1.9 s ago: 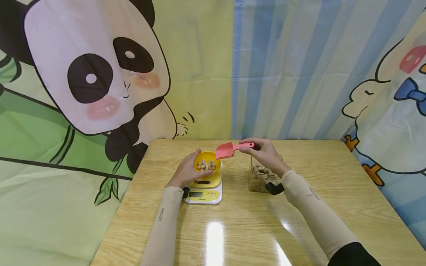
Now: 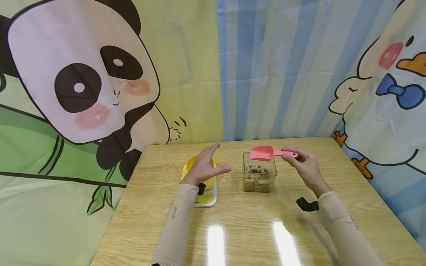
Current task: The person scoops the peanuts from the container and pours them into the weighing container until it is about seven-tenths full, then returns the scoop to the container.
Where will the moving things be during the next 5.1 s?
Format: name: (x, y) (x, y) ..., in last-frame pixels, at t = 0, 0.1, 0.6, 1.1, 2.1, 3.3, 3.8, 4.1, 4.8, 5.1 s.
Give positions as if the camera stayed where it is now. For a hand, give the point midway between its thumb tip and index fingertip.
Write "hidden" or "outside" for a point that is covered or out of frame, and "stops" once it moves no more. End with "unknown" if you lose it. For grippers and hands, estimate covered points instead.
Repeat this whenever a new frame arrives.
pink plastic scoop: (268, 153) (268, 153) (271, 154) (271, 158) (267, 167) (265, 167) (266, 167) stops
left hand: (223, 156) (227, 156) (240, 161) (245, 163) (247, 163) stops
right hand: (283, 153) (283, 153) (286, 155) (285, 157) (273, 167) (272, 167) (270, 166) (273, 167) stops

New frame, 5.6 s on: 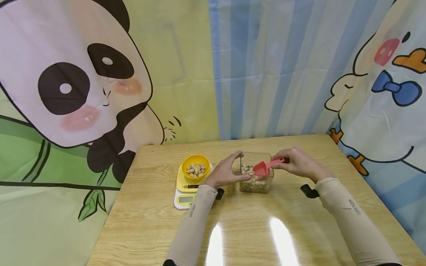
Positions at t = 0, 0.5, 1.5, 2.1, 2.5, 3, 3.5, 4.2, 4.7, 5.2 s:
pink plastic scoop: (265, 167) (265, 167) (261, 169) (261, 169) (263, 167) (264, 166) (266, 163) (266, 159) (265, 157) (262, 155)
scoopful of peanuts: hidden hidden hidden (246, 170) (248, 169) (248, 165) (250, 162) (251, 157) (250, 154) (247, 152)
right hand: (270, 166) (270, 166) (268, 168) (269, 168) (274, 167) (276, 167) (278, 166) (279, 161) (277, 159) (275, 157)

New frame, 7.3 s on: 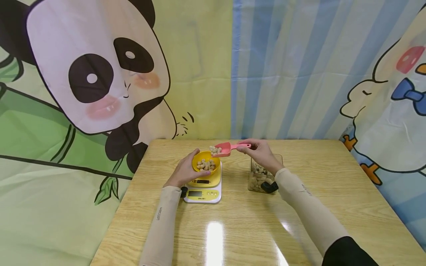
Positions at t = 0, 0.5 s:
scoopful of peanuts: (216, 150) (209, 160)

